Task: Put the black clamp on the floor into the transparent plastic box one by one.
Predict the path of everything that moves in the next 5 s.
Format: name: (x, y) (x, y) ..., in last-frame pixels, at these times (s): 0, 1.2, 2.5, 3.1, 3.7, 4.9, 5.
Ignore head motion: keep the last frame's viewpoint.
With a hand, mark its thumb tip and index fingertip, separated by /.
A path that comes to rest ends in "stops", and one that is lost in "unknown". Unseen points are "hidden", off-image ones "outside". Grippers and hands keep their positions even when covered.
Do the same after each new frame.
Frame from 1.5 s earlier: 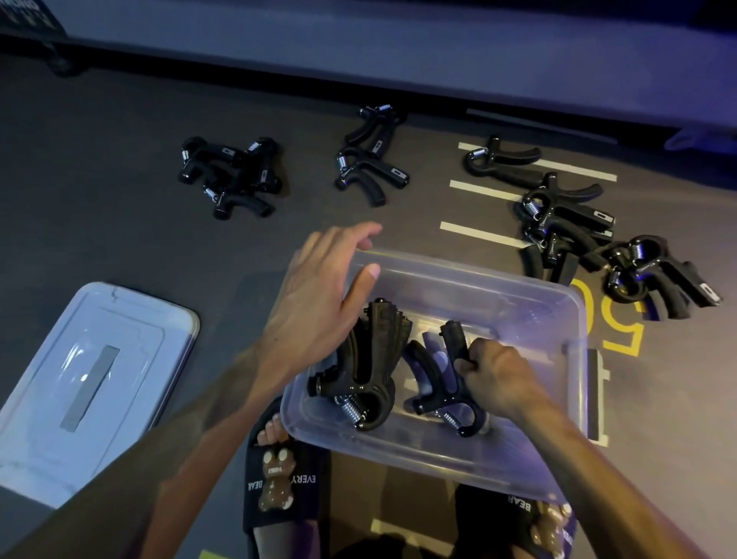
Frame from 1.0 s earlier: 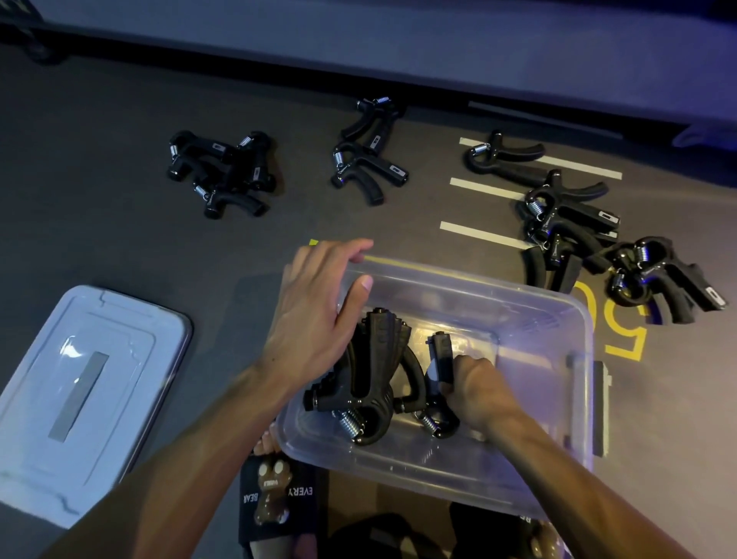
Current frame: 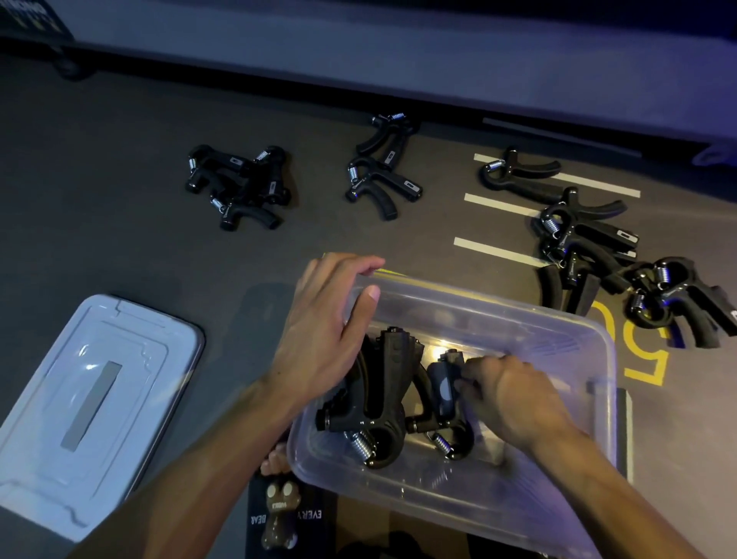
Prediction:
transparent plastic box: (455, 409) (458, 376) (451, 408) (451, 408) (452, 409) (455, 409) (459, 410)
black hand-grip clamp: (441, 409) (437, 374) hidden hidden hidden hidden hidden
black hand-grip clamp: (269, 175) (297, 159) (457, 412) (450, 411) stops
left hand: (367, 284)/(379, 263) (271, 142)/(288, 140) (361, 273)/(373, 268) (367, 282)/(379, 277) (368, 281)/(379, 278) (360, 278)/(374, 273) (342, 260)/(356, 256)
right hand: (455, 378)/(462, 376) (430, 252)/(425, 233) (459, 397)/(461, 394) (463, 409)/(478, 389) (461, 408)/(478, 394) (456, 418)/(482, 387) (455, 399)/(476, 370)

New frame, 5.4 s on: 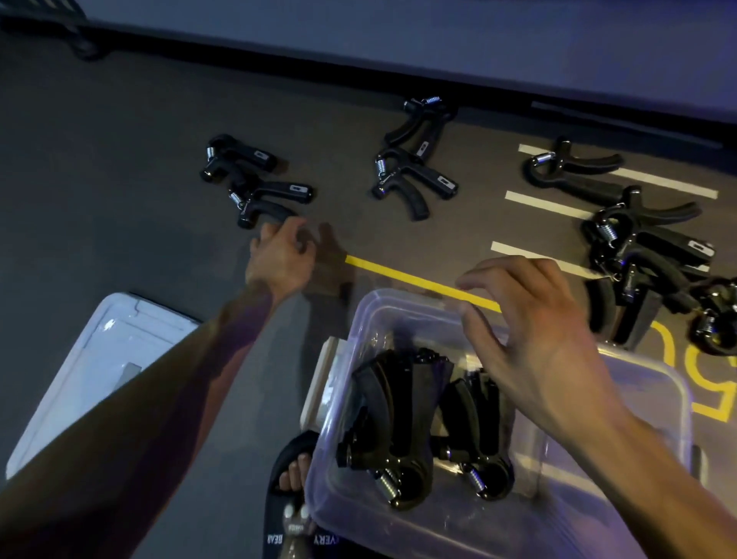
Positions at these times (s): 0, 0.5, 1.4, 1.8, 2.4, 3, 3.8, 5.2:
transparent plastic box: (504, 438) (504, 438) (504, 438) (484, 432) (481, 433) (481, 436) (480, 435) (496, 435)
black hand-grip clamp: (267, 202) (272, 212) (539, 481) (522, 456) (481, 443) stops
left hand: (308, 245)/(305, 224) (303, 239)/(298, 241) (473, 370)/(482, 379) (406, 309)/(416, 300) (406, 317)/(419, 311) stops
right hand: (467, 304)/(465, 288) (461, 294)/(456, 287) (569, 438)/(544, 422) (527, 433)/(547, 460) (494, 432)/(504, 443) (484, 448)/(495, 441) (481, 451)/(499, 446) (434, 257)/(423, 246)

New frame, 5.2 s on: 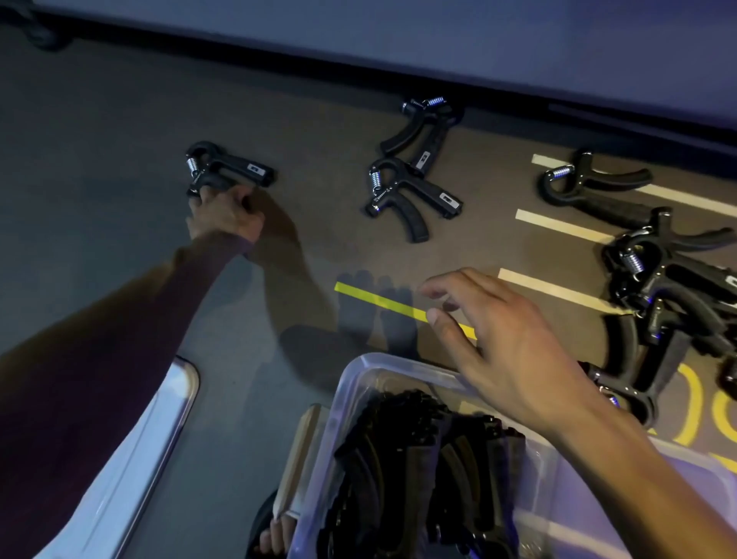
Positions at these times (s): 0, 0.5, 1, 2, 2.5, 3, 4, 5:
transparent plastic box: (507, 490) (507, 490) (507, 490) (486, 487) (484, 485) (484, 489) (483, 509) (483, 509)
black hand-grip clamp: hidden (262, 243) outside (482, 528) (482, 527) (479, 519) (473, 509) (473, 509)
black hand-grip clamp: (408, 196) (408, 196) (408, 196) (408, 196) (408, 196) (408, 196) (411, 195) (575, 489)
right hand: (432, 313)/(420, 297) (459, 361)/(447, 321) outside/(534, 537) (497, 509)/(519, 505) (493, 514)/(516, 510) (490, 515)/(514, 511) (532, 333)/(520, 328) (637, 508)/(608, 448)

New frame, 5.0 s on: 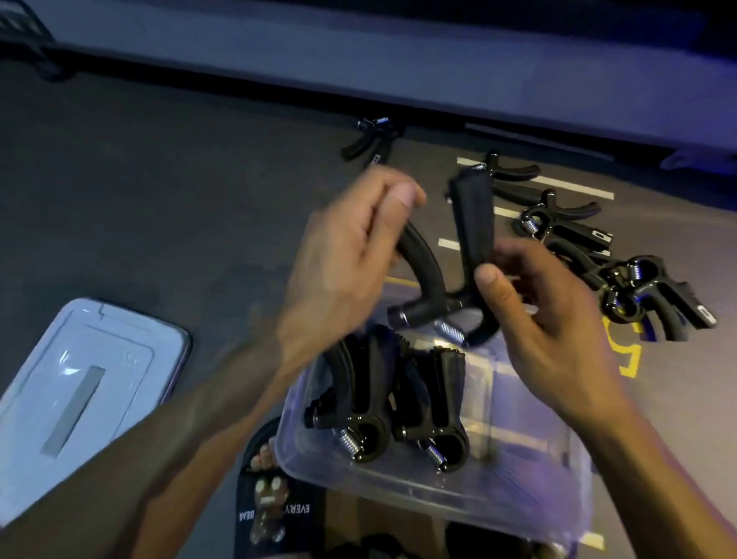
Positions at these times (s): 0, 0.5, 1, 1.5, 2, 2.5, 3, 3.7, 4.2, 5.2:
transparent plastic box: (438, 409) (434, 397) (435, 397) (435, 397) (434, 397) (434, 400) (428, 406) (428, 406) (428, 406) (433, 389)
black hand-grip clamp: (455, 271) (456, 407) (437, 412) (432, 412) (430, 411) (432, 412) (432, 412) (432, 412) (432, 412) hidden
black hand-grip clamp: (373, 137) (373, 137) (373, 137) (373, 137) (373, 137) (373, 137) (373, 137) (372, 151) (402, 205) (439, 413)
left hand: (396, 187)/(413, 203) (360, 296)/(367, 277) (360, 300)/(366, 278) (362, 300)/(367, 281) (364, 301)/(368, 283) (362, 286)/(370, 268) (365, 216)/(371, 211) (384, 192)/(387, 186) (384, 167)/(392, 171) (360, 326)/(365, 290)
right hand: (482, 268)/(473, 253) (474, 380)/(478, 403) (454, 391)/(467, 404) (448, 388)/(457, 391) (440, 392)/(458, 390) (446, 382)/(465, 392) (464, 238)/(458, 234) (455, 239)/(450, 233) (449, 252)/(455, 203) (452, 403)/(459, 401)

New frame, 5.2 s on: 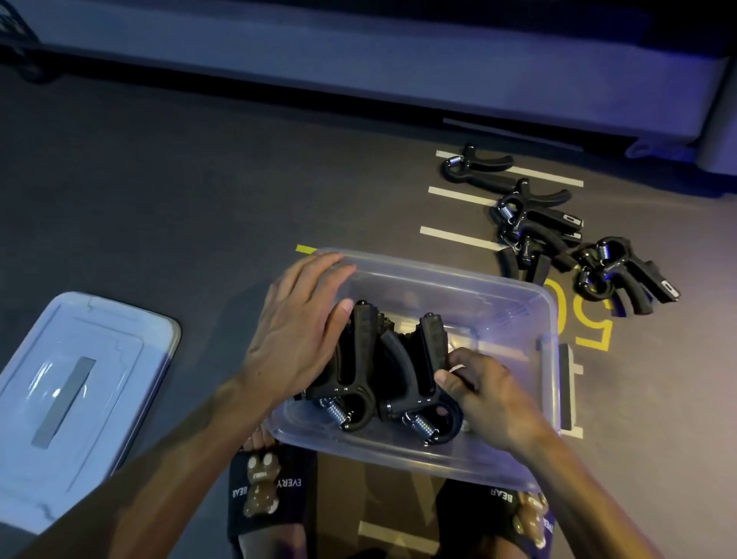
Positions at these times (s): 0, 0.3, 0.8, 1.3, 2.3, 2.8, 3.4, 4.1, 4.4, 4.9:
transparent plastic box: (417, 367) (417, 366) (418, 365) (416, 365) (416, 378) (397, 323) (400, 327) (399, 299) stops
black hand-grip clamp: (420, 383) (422, 386) (419, 387) (414, 387) (402, 343) (402, 343) (402, 343) (402, 343) (402, 343) hidden
black hand-grip clamp: (474, 171) (474, 171) (474, 171) (474, 171) (474, 171) (473, 167) (460, 195) (465, 168) (437, 268) (433, 315)
left hand: (343, 301)/(347, 268) (344, 300)/(347, 270) (343, 301)/(347, 271) (344, 300)/(346, 273) (356, 256)/(378, 246) (342, 206)/(357, 197) (343, 206)/(358, 198) (351, 199)/(358, 166) (393, 289)/(405, 240) (361, 298)/(361, 283)
right hand: (433, 373)/(440, 373) (433, 378)/(442, 376) (429, 382)/(443, 384) (427, 377)/(442, 370) (515, 227)/(501, 218) (484, 192)/(472, 185) (478, 216)/(471, 207) (499, 108)/(500, 119) (450, 197)/(446, 222) (453, 277)/(438, 280)

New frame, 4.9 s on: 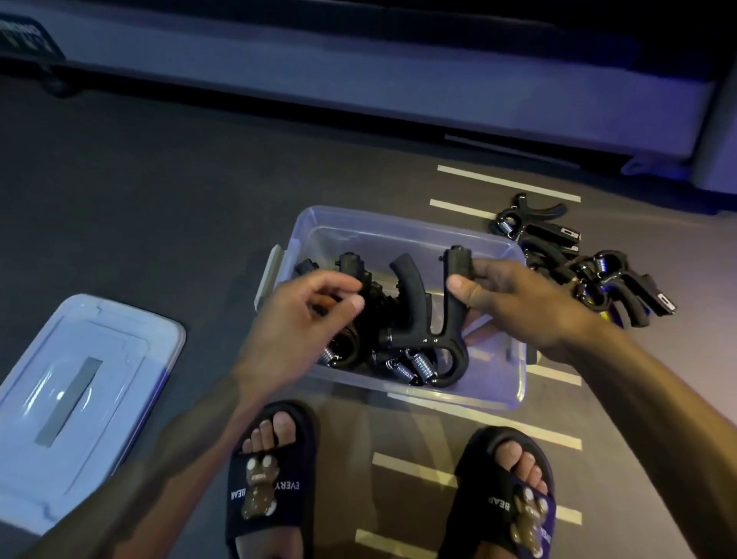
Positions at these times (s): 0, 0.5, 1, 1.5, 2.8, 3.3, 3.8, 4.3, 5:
black hand-grip clamp: (432, 323) (404, 330) (402, 329) (406, 331) (407, 328) (414, 327) (413, 329) (411, 329) (411, 346)
black hand-grip clamp: hidden hidden hidden hidden hidden hidden (531, 293) (569, 281) (463, 320)
left hand: (361, 302)/(362, 287) (363, 310)/(365, 283) (379, 313)/(383, 277) (390, 360)/(384, 278) (409, 321)/(398, 304) (414, 279)/(405, 284) (420, 274)/(415, 278) (416, 289)/(414, 292) (476, 313)/(463, 276)
right hand: (450, 284)/(436, 287) (412, 301)/(418, 293) (409, 322)/(416, 280) (402, 338)/(420, 321) (402, 336)/(430, 333) (520, 229)/(515, 245) (527, 300)/(518, 300) (559, 290)/(590, 274) (458, 323)/(452, 296)

